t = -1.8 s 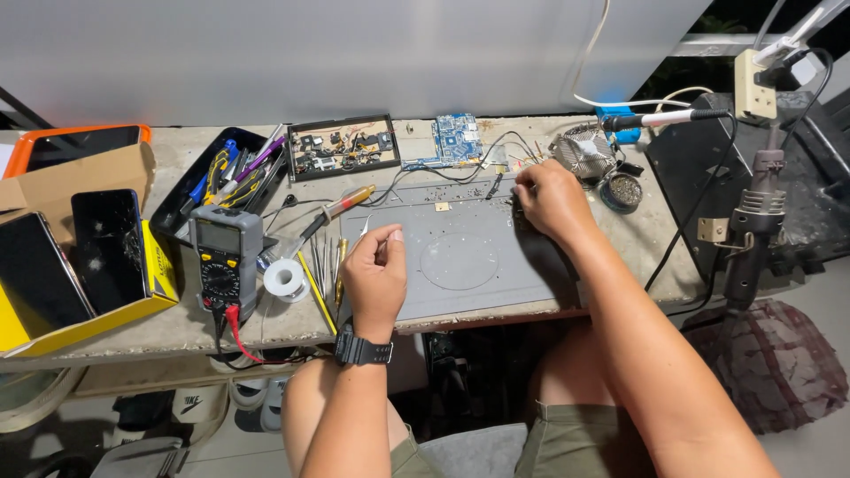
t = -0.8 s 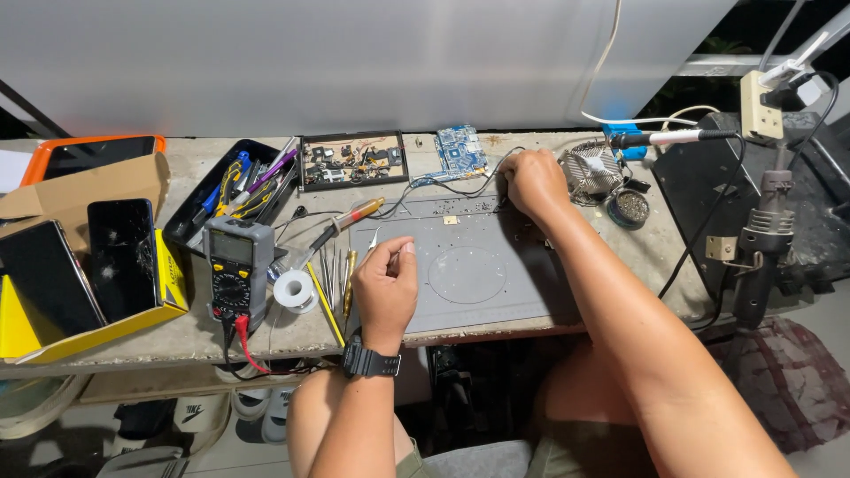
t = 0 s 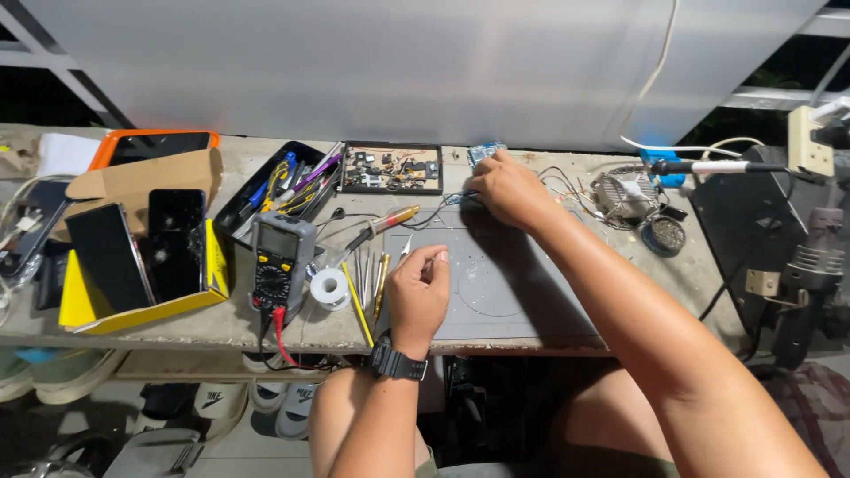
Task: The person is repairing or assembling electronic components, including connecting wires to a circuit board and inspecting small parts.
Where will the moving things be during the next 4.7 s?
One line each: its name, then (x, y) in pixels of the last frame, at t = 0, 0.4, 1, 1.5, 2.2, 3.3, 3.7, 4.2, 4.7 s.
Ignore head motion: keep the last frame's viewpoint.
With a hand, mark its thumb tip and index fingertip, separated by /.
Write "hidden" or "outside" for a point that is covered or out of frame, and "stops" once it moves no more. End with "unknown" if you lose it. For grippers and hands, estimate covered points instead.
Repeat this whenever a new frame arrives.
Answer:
blue L-shaped circuit board with chips: (483, 157) (506, 148) (533, 120) (437, 253) (435, 252) (432, 253) (436, 253) stops
blue circuit board with green sticker: hidden hidden (487, 172) (487, 172) (487, 172) (495, 161) (499, 157) (502, 167) (511, 198)
left hand: (438, 256)/(444, 250) (438, 255)/(446, 250) (441, 256)/(448, 250) (443, 272)/(438, 248) (423, 264)/(417, 253) (399, 247)/(411, 253) (401, 248)/(411, 253) (403, 246)/(413, 253) (407, 244)/(422, 246)
right hand: (479, 199)/(475, 194) (480, 194)/(483, 183) (497, 157)/(510, 145) (443, 228)/(436, 212) (483, 191)/(474, 176) (479, 185)/(466, 174) (520, 143)/(498, 112) (526, 154)/(524, 113) (551, 193)/(563, 177)

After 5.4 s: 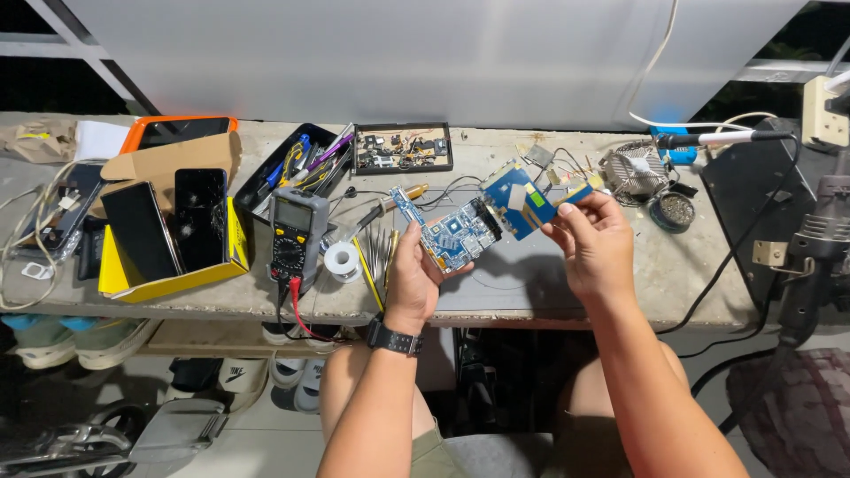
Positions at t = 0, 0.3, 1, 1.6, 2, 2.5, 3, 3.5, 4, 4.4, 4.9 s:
blue L-shaped circuit board with chips: (456, 236) (456, 237) (482, 224) (488, 294) (578, 389) hidden hidden hidden hidden hidden hidden
blue circuit board with green sticker: (523, 200) (510, 204) (459, 216) (488, 280) (587, 387) hidden hidden hidden hidden hidden hidden
small grey metal shield plate: (538, 155) (538, 155) (538, 155) (538, 155) (538, 155) (538, 155) (538, 155) (538, 155) (539, 165) (541, 173) (542, 182)
left hand: (414, 220)/(447, 216) (406, 220)/(448, 217) (407, 224)/(442, 221) (456, 251)/(465, 253) (417, 268)/(453, 264) (479, 272)/(482, 274) (471, 264)/(476, 268) (492, 271)/(494, 278) (491, 254)/(493, 261) stops
right hand: (564, 204)/(577, 200) (547, 220)/(545, 214) (418, 229)/(415, 207) (511, 278)/(517, 245) (624, 376)/(605, 324) (532, 394)/(534, 386) (520, 368)/(522, 365) (559, 341)/(545, 323) (537, 128)/(528, 120) (524, 153)/(516, 152) (544, 169)/(548, 173)

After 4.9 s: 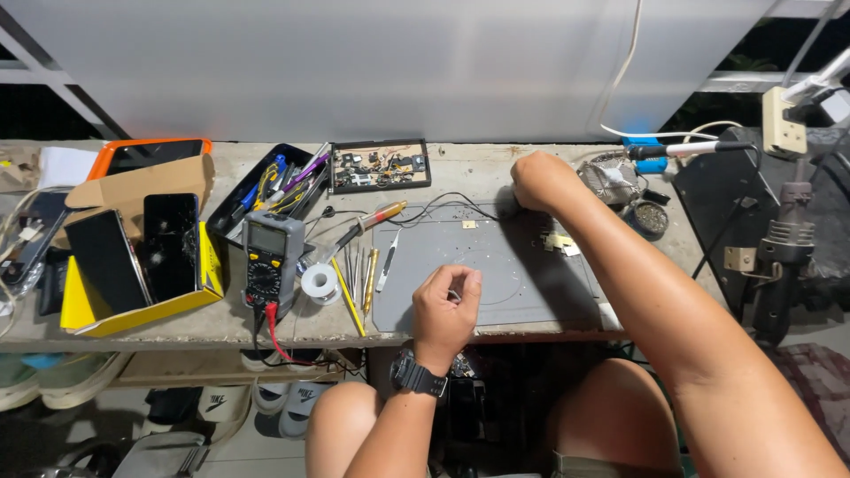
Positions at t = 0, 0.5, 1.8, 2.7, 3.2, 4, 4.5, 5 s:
small black flex-cable part: (519, 209) (519, 209) hidden (490, 273) (481, 267) (482, 262) (488, 263) (471, 268)
small grey metal shield plate: (521, 197) (541, 209) stops
left hand: (474, 272)/(473, 279) (469, 270)/(472, 276) (466, 270)/(469, 276) (487, 285)/(489, 269) (479, 277)/(480, 260) (481, 276)/(479, 260) (483, 275)/(484, 261) (471, 270)/(473, 264)
right hand: (522, 183)/(526, 188) (547, 249)/(543, 245) (531, 204)/(527, 202) (504, 269)/(500, 267) (488, 265)/(492, 258) (547, 207)/(548, 198) (508, 261)/(503, 245) (482, 282)/(484, 277)

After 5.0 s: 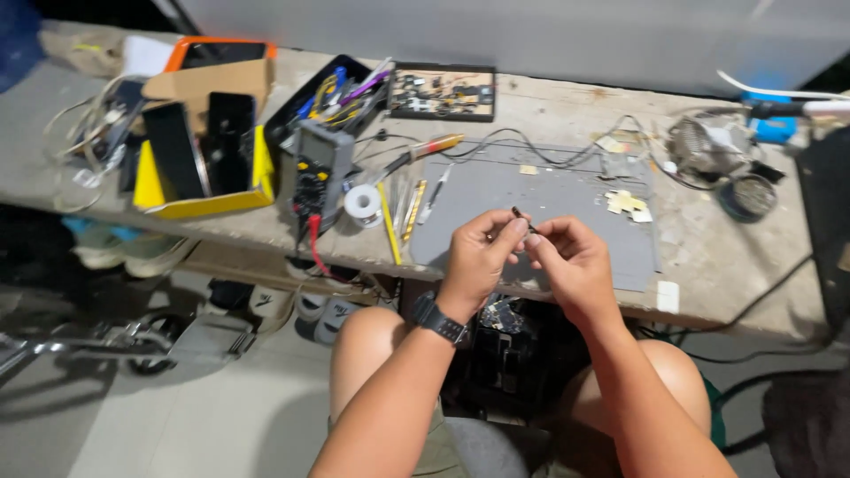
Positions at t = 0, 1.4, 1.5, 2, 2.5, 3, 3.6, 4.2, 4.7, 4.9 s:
small black flex-cable part: (522, 220) (352, 215) (350, 214) (343, 219) (380, 215) (501, 232) (534, 241) (530, 245) hidden hidden
grey metal tweezers: (406, 207) hidden hidden (392, 213) (442, 197) (557, 231) (592, 255) (585, 260) (656, 231) (661, 224)
left hand: (521, 221)/(525, 215) (343, 214)/(345, 205) (339, 213)/(345, 206) (340, 214)/(331, 199) (388, 223)/(369, 197) (504, 243)/(495, 209) (535, 248)/(530, 219) (533, 253)/(531, 223) (565, 273)/(587, 263) (584, 288)/(583, 293)
right hand: (531, 237)/(535, 231) (410, 227)/(414, 235) (409, 224)/(415, 235) (396, 212)/(411, 216) (453, 190)/(453, 191) (537, 239)/(548, 224) (561, 248)/(579, 246) (557, 252)/(572, 251) (628, 232)/(627, 226) (639, 227)/(633, 220)

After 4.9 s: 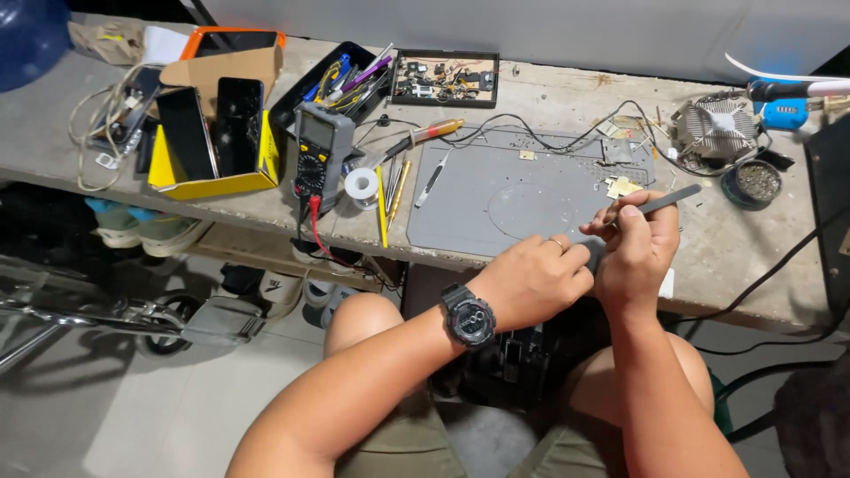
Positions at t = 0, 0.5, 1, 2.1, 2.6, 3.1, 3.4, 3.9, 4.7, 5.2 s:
grey metal tweezers: (653, 204) (662, 201) (619, 209) (615, 220) (619, 222) (620, 219) (619, 218) (611, 226) (616, 225) (617, 221)
left hand: (575, 268)/(574, 273) (564, 249)/(564, 254) (554, 230)/(552, 196) (555, 226)/(556, 203) (560, 227)/(561, 206) (554, 225)/(558, 209) (555, 223)/(560, 207) (543, 227)/(547, 184) (535, 228)/(548, 214) (539, 224)/(549, 222)
right hand: (631, 207)/(626, 200) (637, 203)/(629, 196) (591, 208)/(599, 199) (587, 214)/(594, 211) (592, 216)/(600, 215) (592, 214)/(597, 213) (589, 215)/(596, 213) (577, 220)/(589, 220) (582, 219)/(591, 219) (600, 223)/(587, 219)

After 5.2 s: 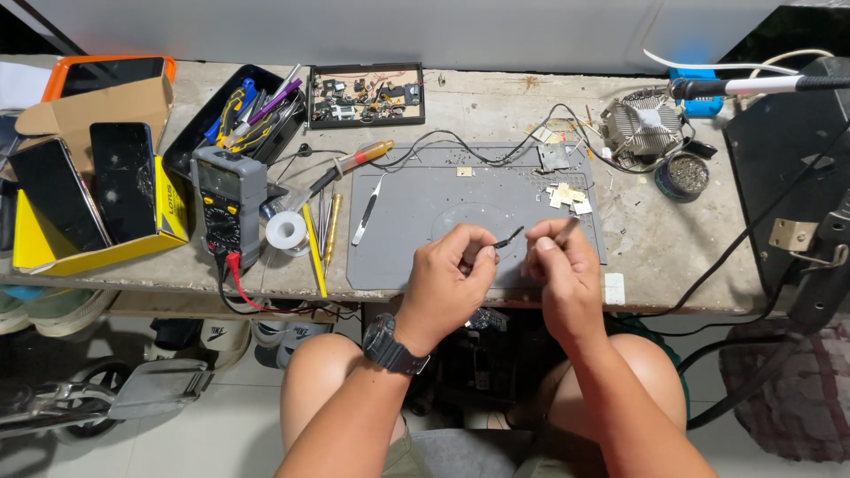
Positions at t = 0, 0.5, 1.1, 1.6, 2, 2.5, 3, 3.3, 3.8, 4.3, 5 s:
small black flex-cable part: (509, 239) (509, 255) (511, 257) (508, 260) (509, 260) (496, 244) (498, 242) (496, 247) (495, 259) (503, 267) (502, 270)
grey metal tweezers: (562, 236) (559, 247) (556, 244) (553, 240) (553, 242) (570, 212) (580, 231) (539, 247) (531, 246) stops
left hand: (484, 251)/(493, 248) (495, 251)/(506, 255) (494, 252)/(504, 258) (493, 256)/(502, 263) (495, 258)/(503, 261) (479, 254)/(486, 249) (481, 249)/(487, 236) (484, 245)/(492, 238) (482, 254)/(492, 252) (489, 267)/(497, 263) (489, 271)/(497, 267)
right hand: (545, 240)/(531, 236) (522, 252)/(516, 251) (520, 250)/(513, 253) (516, 249)/(508, 254) (515, 250)/(507, 255) (568, 215)/(547, 215) (582, 224)/(558, 232) (513, 245)/(506, 239) (510, 250)/(502, 258) (516, 261)/(506, 267) (515, 263)/(504, 269)

